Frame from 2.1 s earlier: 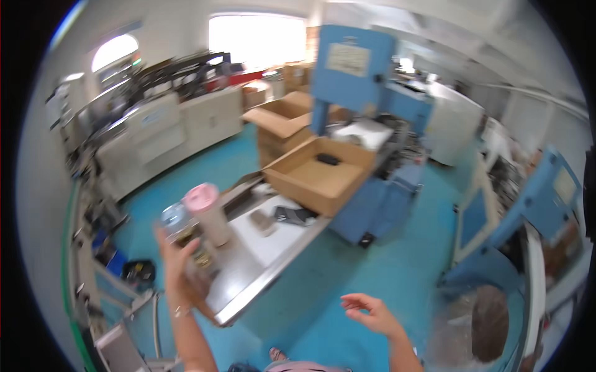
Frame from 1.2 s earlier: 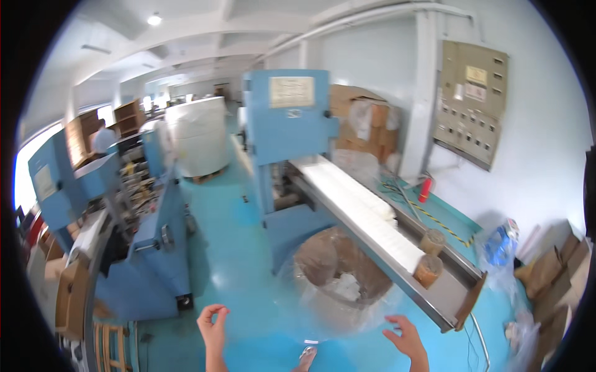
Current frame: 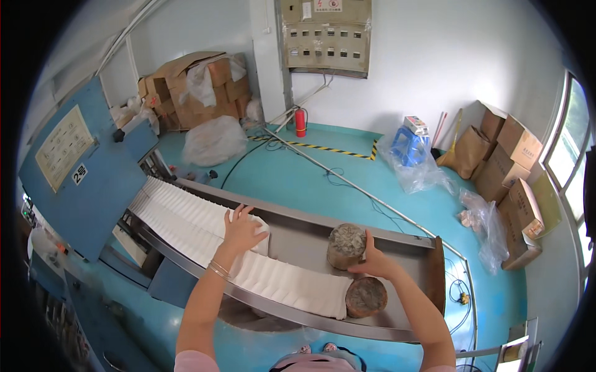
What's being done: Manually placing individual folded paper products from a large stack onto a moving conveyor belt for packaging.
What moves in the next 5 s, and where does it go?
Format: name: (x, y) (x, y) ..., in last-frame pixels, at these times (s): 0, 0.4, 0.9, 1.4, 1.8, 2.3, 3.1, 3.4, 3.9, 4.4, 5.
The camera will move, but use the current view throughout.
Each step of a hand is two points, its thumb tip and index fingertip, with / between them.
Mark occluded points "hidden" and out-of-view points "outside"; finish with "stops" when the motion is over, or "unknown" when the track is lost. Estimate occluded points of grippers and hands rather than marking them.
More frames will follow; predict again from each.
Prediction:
grey concrete cylinder weight: (346, 246) (263, 235) (263, 235) (263, 235) (263, 235) (263, 235) (263, 235) hidden hidden hidden hidden
long stack of folded white paper: (279, 282) (279, 282) (279, 282) (279, 282) (279, 282) (276, 255) (273, 247) (334, 247) outside outside outside
left hand: (260, 239)/(266, 228) (246, 247)/(251, 224) (173, 265)/(166, 256) (172, 260)/(171, 252) (179, 256)/(181, 259) (220, 244)/(197, 224) (206, 245)/(190, 223) (237, 235)/(216, 209) (522, 364)/(541, 345) unknown
right hand: (351, 268)/(370, 231) (299, 256)/(300, 240) (352, 332)/(358, 324) (324, 320)/(341, 313) (322, 320)/(339, 313) (298, 282)/(339, 265) (307, 273)/(329, 252) (389, 305)/(434, 297) unknown

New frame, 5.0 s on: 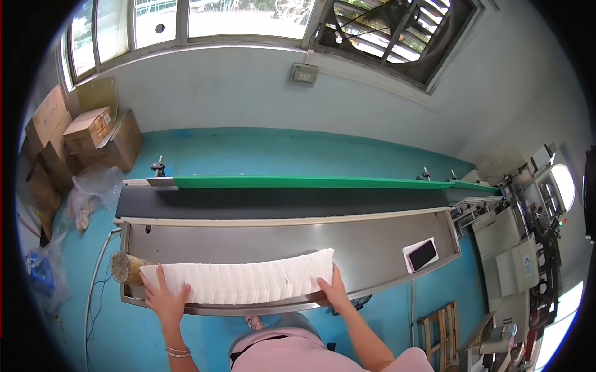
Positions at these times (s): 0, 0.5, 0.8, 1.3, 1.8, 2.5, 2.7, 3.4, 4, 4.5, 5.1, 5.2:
long stack of folded white paper: (240, 281) (249, 268) (259, 271) (261, 271) (255, 279) (258, 277) (259, 282) (253, 285) (255, 276) (253, 282) (254, 292) (255, 291)
small white paper bundle: hidden hidden hidden hidden hidden hidden hidden (368, 226) (443, 219) stops
small white paper bundle: hidden hidden hidden hidden hidden hidden hidden hidden hidden (356, 220) (387, 218) (387, 218)
left hand: (183, 286)/(159, 264) (177, 285)/(151, 264) (179, 289)/(154, 269) (180, 290)/(156, 269) (181, 296)/(157, 279) unknown
right hand: (319, 279)/(332, 261) (335, 260)/(335, 240) (344, 278)/(341, 247) (342, 268)/(346, 241) (326, 272)/(332, 253) (340, 270)/(341, 247) (345, 269)/(341, 253) (361, 233)/(360, 215) (334, 271)/(337, 253) (362, 225)/(362, 212) (339, 278)/(341, 256) (339, 278)/(341, 256)

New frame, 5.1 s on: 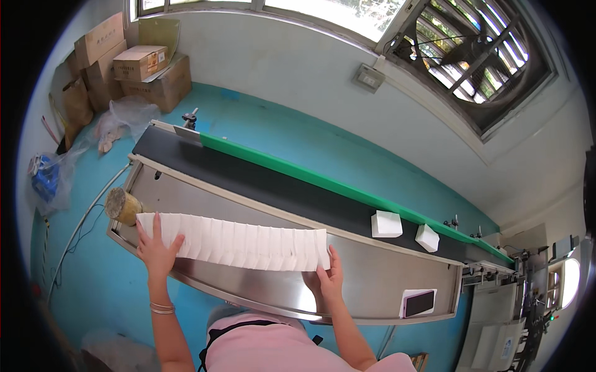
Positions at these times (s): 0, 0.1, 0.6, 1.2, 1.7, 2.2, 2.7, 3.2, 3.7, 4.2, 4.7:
long stack of folded white paper: (234, 244) (235, 243) (231, 239) (236, 236) (234, 234) (240, 237) (238, 237) (241, 233) (238, 242) (238, 246) (233, 242)
small white paper bundle: hidden hidden (332, 237) (465, 237) stops
small white paper bundle: hidden hidden hidden hidden hidden (323, 232) (405, 216) stops
small white paper bundle: hidden hidden hidden hidden hidden hidden hidden (350, 196) (404, 219) stops
small white paper bundle: hidden hidden hidden hidden hidden hidden hidden hidden (306, 232) (419, 232) (419, 232)
right hand: (320, 266)/(332, 246) (320, 266)/(331, 246) (330, 255)/(344, 236) (317, 254)/(323, 241) (372, 224)/(380, 222) (317, 257)/(320, 242) (308, 256)/(321, 239) (357, 213)/(364, 204) (308, 257)/(314, 241) (326, 249)/(340, 237) (312, 252)/(321, 233)

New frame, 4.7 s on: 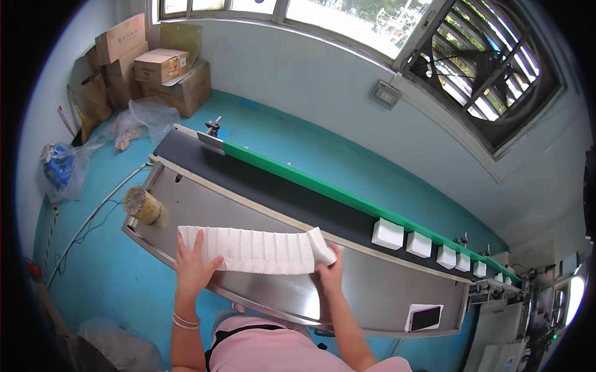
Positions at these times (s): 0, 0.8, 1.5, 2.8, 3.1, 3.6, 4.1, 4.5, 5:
long stack of folded white paper: (245, 250) (245, 251) (248, 252) (244, 263) (252, 252) (248, 257) (246, 251) (250, 254) (245, 253)
small white paper bundle: (321, 246) (442, 266) (442, 266) (442, 266) (442, 266) (442, 266) (442, 266) (442, 266) hidden
small white paper bundle: hidden (312, 246) (479, 282) stops
small white paper bundle: hidden hidden (298, 252) (462, 287) stops
small white paper bundle: hidden hidden hidden hidden (278, 250) (411, 270) stops
small white paper bundle: hidden hidden hidden hidden hidden (314, 212) (401, 278) stops
small white paper bundle: hidden hidden hidden hidden hidden hidden (268, 246) (320, 204) (364, 248)
left hand: (221, 260)/(200, 232) (224, 263)/(204, 234) (227, 270)/(208, 240) (230, 283)/(212, 252) unknown
right hand: (320, 265)/(330, 246) (318, 260)/(326, 244) (304, 268)/(309, 252) (332, 256)/(342, 248) (298, 265)/(305, 251) (339, 228)/(346, 224) (288, 264)/(296, 246) (340, 214)/(343, 208) (285, 265)/(288, 249)

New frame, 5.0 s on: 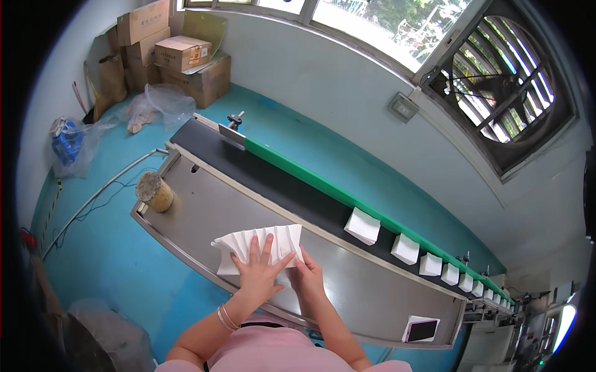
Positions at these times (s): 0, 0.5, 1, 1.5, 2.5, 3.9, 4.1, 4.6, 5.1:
long stack of folded white paper: (259, 246) (256, 246) (256, 247) (248, 252) (246, 250) (248, 246) (238, 256) (248, 250) (238, 254)
small white paper bundle: (296, 243) (334, 208) (355, 239) stops
small white paper bundle: hidden hidden (282, 242) (429, 310) stops
small white paper bundle: hidden hidden hidden hidden hidden (240, 250) (239, 245) (292, 237) (292, 237)
left hand: (282, 288)/(295, 256) (278, 276)/(293, 256) (268, 269)/(287, 252) (264, 273)/(279, 258) (259, 273)/(272, 256) (258, 274)/(267, 259) (258, 279)/(265, 267) (260, 276)/(263, 257) (251, 283)/(256, 270)
right hand: (297, 262)/(301, 247) (350, 222)/(355, 218) (292, 263)/(294, 247) (339, 224)/(346, 220) (303, 251)/(309, 238) (271, 263)/(274, 246) (273, 248)/(278, 232) (267, 266)/(276, 245) (260, 270)/(262, 252)

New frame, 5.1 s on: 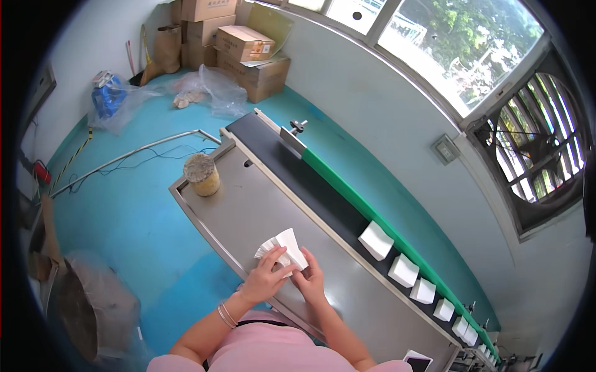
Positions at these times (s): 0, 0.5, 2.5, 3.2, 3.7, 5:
small white paper bundle: (294, 247) (343, 211) hidden hidden hidden hidden
right hand: (297, 269)/(302, 252) (339, 255)/(354, 246) (78, 346)/(71, 338) unknown

